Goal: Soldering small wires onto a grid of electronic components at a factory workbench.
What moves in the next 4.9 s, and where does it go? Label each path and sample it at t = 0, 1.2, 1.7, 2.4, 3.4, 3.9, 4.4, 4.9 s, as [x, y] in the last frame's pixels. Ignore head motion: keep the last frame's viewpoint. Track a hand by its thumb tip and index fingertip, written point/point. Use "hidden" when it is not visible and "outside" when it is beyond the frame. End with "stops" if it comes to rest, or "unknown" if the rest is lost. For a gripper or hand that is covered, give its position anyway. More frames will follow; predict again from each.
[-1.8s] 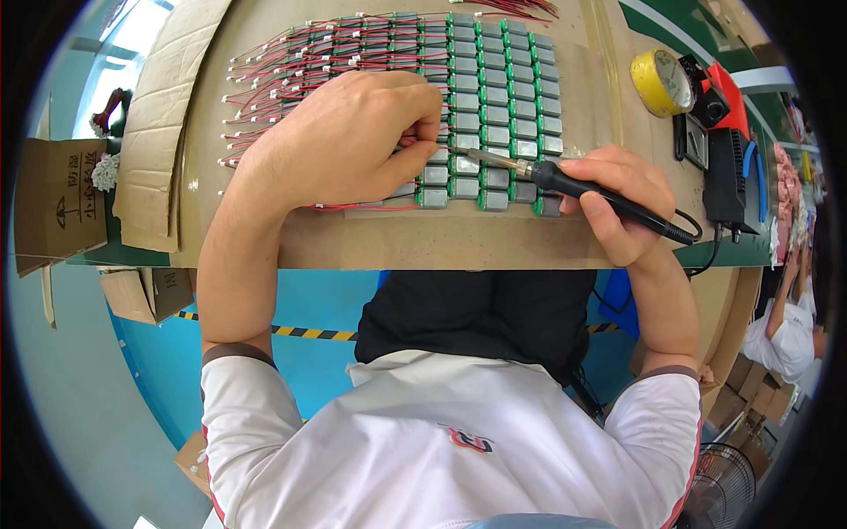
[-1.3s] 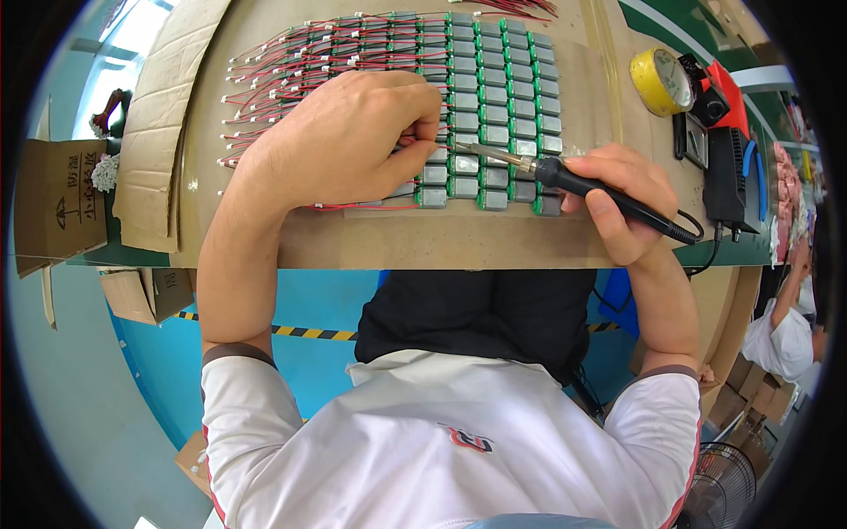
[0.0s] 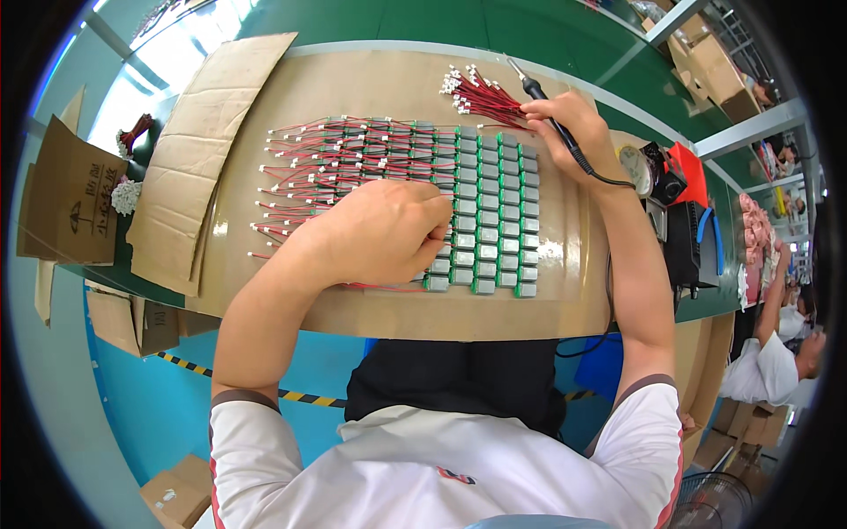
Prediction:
black soldering iron: [544, 106] [533, 111] [560, 106] [576, 99] [525, 184] [553, 251] [536, 270] hidden
red and black wire with white plug: hidden hidden hidden [500, 123] [462, 203] [420, 242] [418, 250] hidden
left hand: [430, 243]/[427, 234] [443, 207]/[428, 191] [480, 122]/[480, 93] [477, 117]/[465, 117] [448, 219]/[454, 204] [417, 247]/[416, 243] [420, 252]/[421, 245] unknown
right hand: [538, 122]/[530, 106] [527, 124]/[522, 113] [552, 125]/[548, 104] [551, 119]/[559, 93] [512, 215]/[507, 182] [559, 259]/[555, 230] [546, 277]/[539, 256] unknown

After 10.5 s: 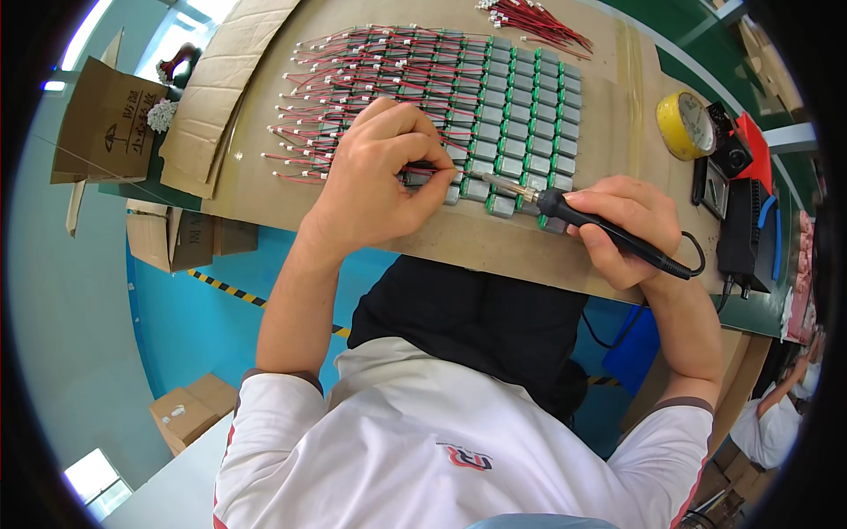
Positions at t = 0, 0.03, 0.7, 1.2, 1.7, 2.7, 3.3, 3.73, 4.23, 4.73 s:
black soldering iron: hidden hidden [579, 189] [587, 162] [644, 111] [674, 94] [633, 123] [626, 118] [608, 134] [578, 199]
red and black wire with white plug: hidden hidden hidden hidden hidden [590, 72] [582, 140] [579, 144] [539, 140] [441, 164]
left hand: [441, 171]/[438, 169] [441, 171]/[438, 168] [440, 173]/[439, 168] [438, 171]/[438, 164] [456, 98]/[454, 86] [543, 78]/[528, 71] [569, 166]/[569, 148] [572, 160]/[571, 145] [524, 151]/[520, 140] [426, 171]/[422, 165]

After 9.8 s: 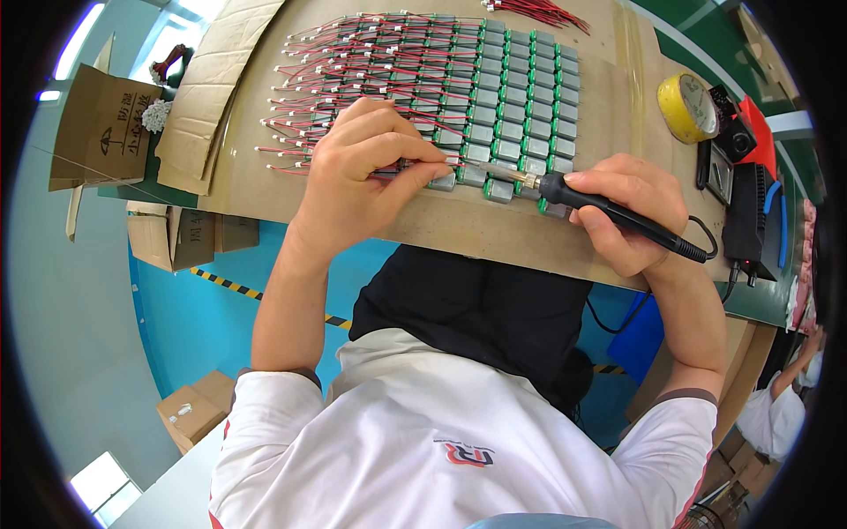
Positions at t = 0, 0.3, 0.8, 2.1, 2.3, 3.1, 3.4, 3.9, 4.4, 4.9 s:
black soldering iron: [573, 194] [568, 206] [564, 207] [565, 208] [567, 208] [580, 176] [598, 138] [632, 84] [603, 51] [594, 54]
red and black wire with white plug: [442, 161] [412, 176] [412, 176] [413, 174] [413, 174] [412, 172] [411, 176] hidden hidden hidden
left hand: [438, 169]/[434, 158] [432, 178]/[425, 177] [428, 180]/[422, 173] unknown
right hand: [583, 207]/[575, 180] [577, 216]/[568, 188] [573, 218]/[565, 190] [575, 219]/[564, 191] [578, 219]/[567, 191] [594, 189]/[585, 158] [608, 153]/[598, 118] [622, 107]/[614, 74] [597, 83]/[584, 50] [588, 83]/[574, 50]

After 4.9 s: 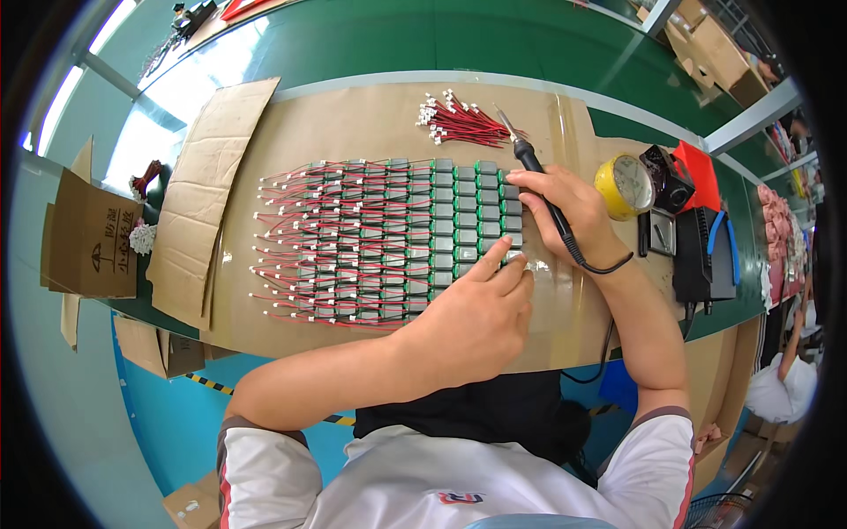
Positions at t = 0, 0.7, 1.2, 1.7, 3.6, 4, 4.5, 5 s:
black soldering iron: [533, 169] [544, 158] [540, 167] [539, 164] [540, 173] [534, 176] [559, 155] [536, 189]
red and black wire with white plug: hidden hidden hidden hidden [508, 204] [495, 207] [433, 141] [432, 165]
left hand: [515, 332]/[513, 305] [451, 114]/[450, 97] [440, 119]/[439, 117] [418, 107]/[416, 109] [487, 222]/[485, 219] [479, 213]/[473, 210] [429, 147]/[416, 148] [416, 169]/[410, 165]
right hand: [531, 195]/[515, 175] [532, 184]/[527, 162] [526, 189]/[525, 166] [524, 186]/[526, 165] [513, 218]/[518, 177] [513, 217]/[514, 182] [573, 168]/[557, 132] [552, 189]/[531, 171]

